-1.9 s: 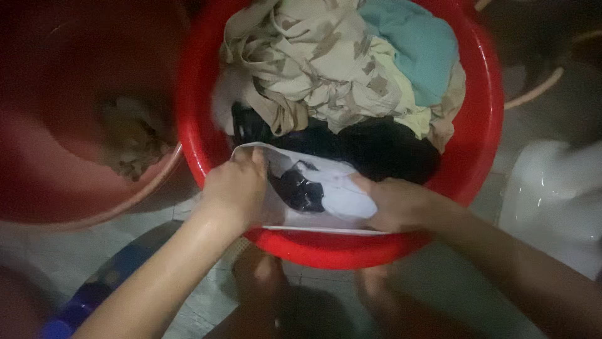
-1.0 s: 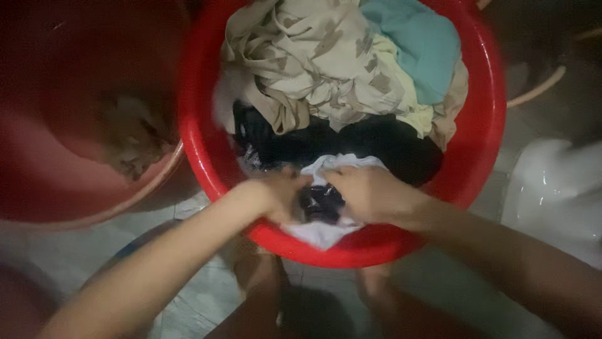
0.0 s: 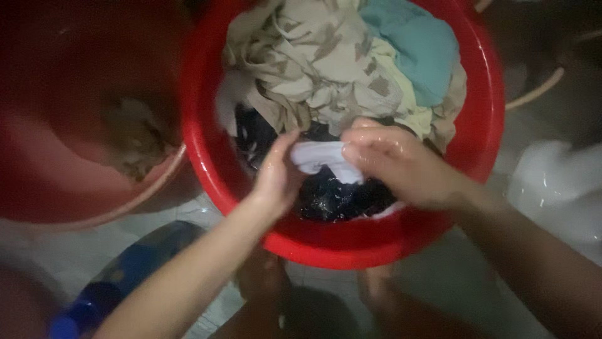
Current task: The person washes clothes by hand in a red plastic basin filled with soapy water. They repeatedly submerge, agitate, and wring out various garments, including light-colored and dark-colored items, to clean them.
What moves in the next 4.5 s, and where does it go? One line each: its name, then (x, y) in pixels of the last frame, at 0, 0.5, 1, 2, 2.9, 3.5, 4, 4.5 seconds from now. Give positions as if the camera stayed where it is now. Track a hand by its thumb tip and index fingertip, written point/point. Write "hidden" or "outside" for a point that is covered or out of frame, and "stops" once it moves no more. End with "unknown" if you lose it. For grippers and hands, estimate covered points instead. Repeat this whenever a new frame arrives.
small white-lavender underwear: (325, 158) (354, 152) (327, 187) (90, 74) (161, 144) stops
beige bra: (266, 105) (266, 105) (266, 105) (266, 105) (274, 106) (283, 135) (325, 175) (361, 164)
left hand: (298, 127)/(318, 138) (338, 128)/(354, 125) (330, 129)/(325, 158) (100, 94)/(31, 56) (290, 143)/(291, 136) (284, 147)/(306, 158) (213, 113)/(267, 117) (307, 181)/(309, 165)
right hand: (345, 164)/(341, 178) (331, 148)/(346, 141) (292, 234)/(306, 225) (260, 129)/(242, 106) (323, 159)/(339, 148) (331, 171)/(317, 154) (446, 186)/(427, 213) (526, 133)/(511, 124)

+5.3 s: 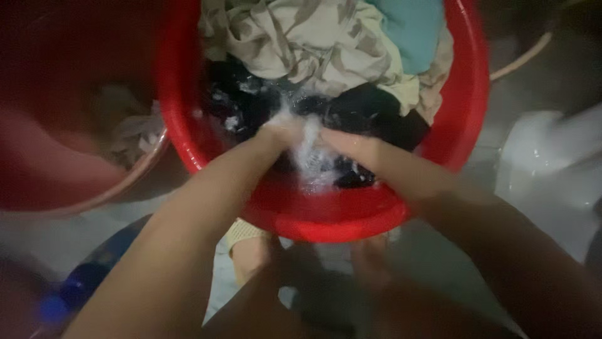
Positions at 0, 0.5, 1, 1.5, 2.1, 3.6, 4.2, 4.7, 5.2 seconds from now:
beige bra: (307, 137) (325, 143) (306, 122) (317, 150) (314, 127) (327, 95) (323, 115) (300, 106) (307, 115)
left hand: (292, 146)/(301, 122) (283, 160)/(300, 138) (293, 135)/(292, 111) (287, 173)/(299, 151) (280, 167)/(291, 140) (288, 89)/(321, 91) (287, 97)/(333, 98) (263, 80)/(310, 79) (325, 106)/(328, 115)
right hand: (310, 149)/(307, 126) (354, 162)/(344, 133) (311, 131)/(316, 119) (344, 184)/(332, 150) (300, 162)/(295, 135) (285, 148)/(299, 134) (316, 45)/(314, 56) (303, 132)/(292, 103) (293, 203)/(282, 194)

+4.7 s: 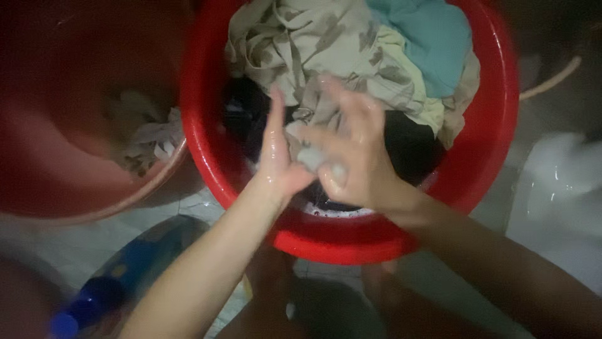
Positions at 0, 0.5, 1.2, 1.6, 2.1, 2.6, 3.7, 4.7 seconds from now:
beige bra: (317, 137) (325, 149) (319, 133) (306, 131) (333, 179) (321, 158) (337, 198) (306, 138)
left hand: (279, 96)/(327, 96) (340, 125)/(343, 135) (284, 149)/(280, 116) (280, 156)/(287, 129) (300, 199)/(320, 172) (288, 177)/(293, 133) (304, 209)/(322, 187) (291, 136)/(289, 135)
right hand: (317, 155)/(308, 127) (304, 227)/(293, 220) (339, 165)/(337, 136) (325, 149)/(317, 134) (322, 179)/(329, 187) (342, 182)/(329, 159) (349, 215)/(345, 205) (319, 149)/(326, 136)

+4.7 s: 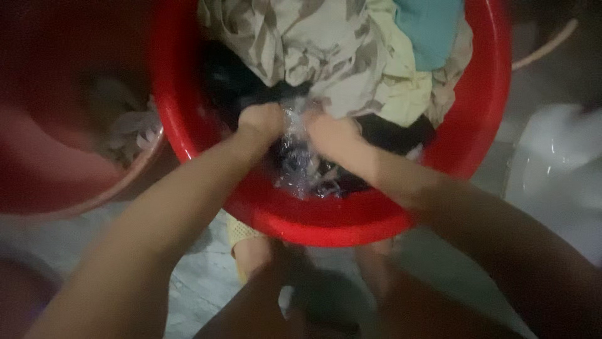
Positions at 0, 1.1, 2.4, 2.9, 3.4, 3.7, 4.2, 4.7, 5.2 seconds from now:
beige bra: (297, 127) (300, 142) (293, 126) (291, 114) (323, 175) (303, 117) (291, 108) (319, 158) (299, 135)
left hand: (282, 126)/(280, 125) (293, 133)/(291, 132) (272, 170)/(285, 128) (287, 117)/(284, 114) (284, 186)/(312, 162) (271, 145)/(272, 92) (285, 114)/(276, 111) (288, 166)/(307, 132) (274, 188)/(292, 116)
right hand: (310, 137)/(317, 124) (318, 151)/(310, 125) (310, 176)/(305, 134) (313, 130)/(316, 126) (325, 181)/(326, 171) (321, 141)/(318, 95) (311, 113)/(307, 99) (330, 167)/(330, 148) (304, 180)/(297, 125)

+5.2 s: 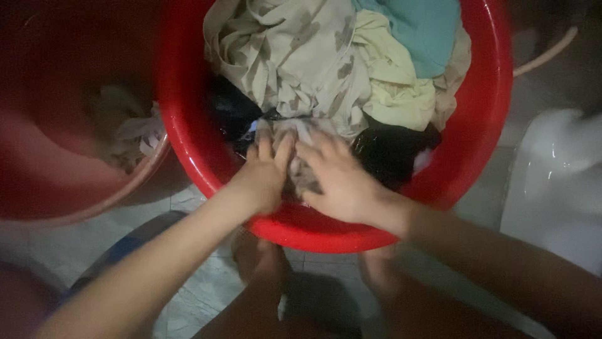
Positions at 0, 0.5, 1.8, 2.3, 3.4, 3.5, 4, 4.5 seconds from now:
beige bra: (299, 146) (289, 119) (300, 156) (293, 127) (300, 145) (297, 127) (312, 142) (333, 126)
left hand: (275, 196)/(293, 126) (287, 126)/(278, 117) (278, 167)/(296, 131) (284, 132)/(279, 121) (290, 167)/(294, 125) (282, 132)/(282, 112) (287, 160)/(294, 134) (258, 129)/(266, 89)
right hand: (304, 191)/(297, 138) (300, 128)/(305, 119) (315, 192)/(306, 146) (312, 137)/(313, 125) (314, 170)/(309, 129) (311, 139)/(303, 114) (319, 148)/(318, 132) (416, 62)/(415, 39)

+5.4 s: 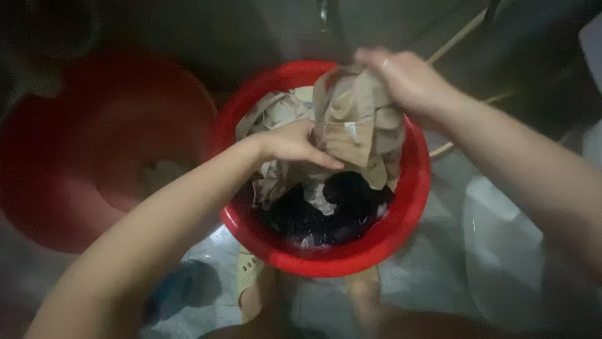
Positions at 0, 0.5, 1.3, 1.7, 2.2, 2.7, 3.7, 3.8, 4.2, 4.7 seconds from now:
beige bra: (356, 118) (338, 162) (299, 193) (295, 181) (311, 211) (294, 187) (305, 223) (304, 222) (307, 213) (307, 226)
left hand: (335, 166)/(340, 143) (335, 132)/(358, 141) (283, 225)/(291, 188) (286, 179)/(285, 180) (286, 239)/(284, 207) (287, 199)/(291, 169) (289, 224)/(292, 205) (296, 233)/(292, 202) (297, 197)/(298, 203) (296, 220)/(292, 216)
right hand: (369, 64)/(358, 80) (335, 239)/(328, 161) (322, 237)/(305, 197) (309, 195)/(302, 184) (341, 220)/(334, 204) (299, 211)/(298, 176) (323, 209)/(323, 196) (322, 236)/(318, 208) (305, 217)/(304, 197) (308, 220)/(308, 206)

